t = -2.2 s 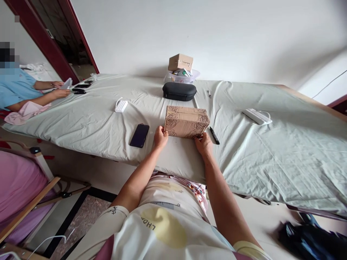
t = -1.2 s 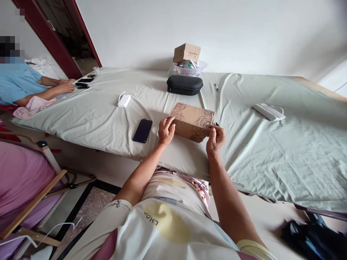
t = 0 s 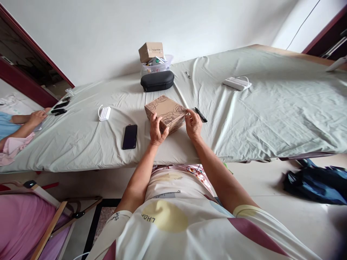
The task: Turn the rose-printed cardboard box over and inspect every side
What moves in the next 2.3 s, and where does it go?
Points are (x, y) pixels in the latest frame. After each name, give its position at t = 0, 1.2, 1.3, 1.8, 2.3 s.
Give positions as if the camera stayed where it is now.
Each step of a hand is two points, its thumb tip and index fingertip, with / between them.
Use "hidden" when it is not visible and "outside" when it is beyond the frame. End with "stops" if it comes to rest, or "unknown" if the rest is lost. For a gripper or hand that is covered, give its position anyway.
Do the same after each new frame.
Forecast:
left hand: (169, 126)/(162, 117) (164, 125)/(158, 117) (165, 128)/(159, 121) (155, 124)/(154, 117) (153, 124)/(155, 118)
right hand: (185, 114)/(186, 110) (182, 126)/(184, 126) (182, 126)/(184, 125) (176, 125)/(181, 128) (181, 121)/(183, 114)

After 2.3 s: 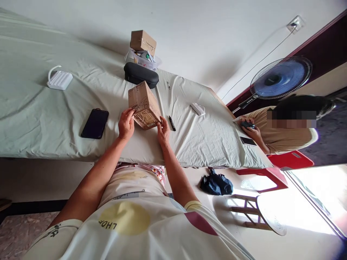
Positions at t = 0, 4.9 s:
left hand: (131, 116)/(134, 110) (135, 121)/(136, 121)
right hand: (158, 121)/(161, 115) (176, 106)/(172, 95)

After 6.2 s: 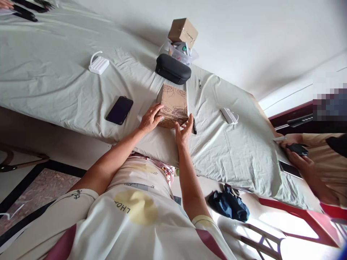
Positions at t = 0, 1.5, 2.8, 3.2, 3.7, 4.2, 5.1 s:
rose-printed cardboard box: (173, 105) (173, 108) (177, 112) (173, 107) (173, 107) (173, 107) (179, 108)
left hand: (162, 115)/(163, 106) (160, 113)/(162, 104) (160, 113)/(164, 112) (154, 115)/(153, 104) (152, 115)/(151, 107) (153, 115)/(152, 107) (156, 111)/(156, 105)
right hand: (175, 122)/(186, 114) (179, 122)/(181, 120) (194, 123)/(196, 120) (179, 126)/(182, 124) (178, 127)/(180, 125) (178, 127)/(180, 124) (197, 126)/(197, 125)

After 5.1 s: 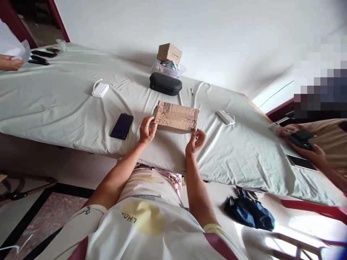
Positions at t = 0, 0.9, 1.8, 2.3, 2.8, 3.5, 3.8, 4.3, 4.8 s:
left hand: (155, 123)/(154, 117) (160, 131)/(166, 122) (156, 124)/(151, 114) (152, 126)/(148, 118) (151, 121)/(147, 115) (165, 129)/(147, 113) (162, 126)/(150, 112) (168, 132)/(165, 121) (162, 128)/(162, 119)
right hand: (196, 132)/(195, 130) (176, 129)/(187, 128) (189, 123)/(189, 123) (179, 132)/(182, 133) (184, 128)/(184, 129) (173, 129)/(186, 122) (186, 129)/(188, 124) (172, 133)/(169, 129) (187, 128)/(188, 124)

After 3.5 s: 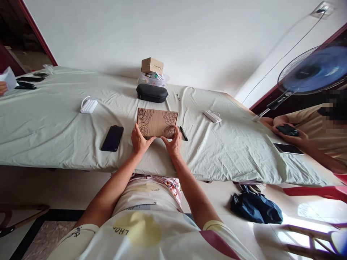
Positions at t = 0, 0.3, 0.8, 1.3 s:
left hand: (155, 135)/(136, 123) (151, 133)/(137, 122) (157, 138)/(154, 128) (151, 135)/(151, 126)
right hand: (162, 134)/(173, 126) (174, 133)/(175, 128) (161, 139)/(157, 135) (175, 132)/(176, 127)

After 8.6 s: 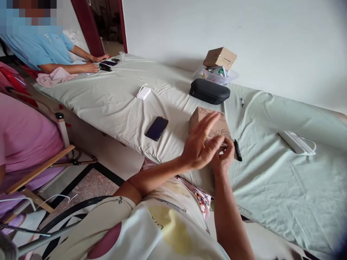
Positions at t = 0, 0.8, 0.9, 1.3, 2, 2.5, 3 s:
rose-printed cardboard box: hidden (215, 125) (215, 124) (215, 128) (214, 128) (222, 132) (220, 135)
left hand: (217, 136)/(220, 109) (197, 139)/(197, 130) (196, 139)/(196, 131) (205, 148)/(193, 125) (200, 143)/(188, 123) (201, 148)/(194, 125) (196, 137)/(191, 126)

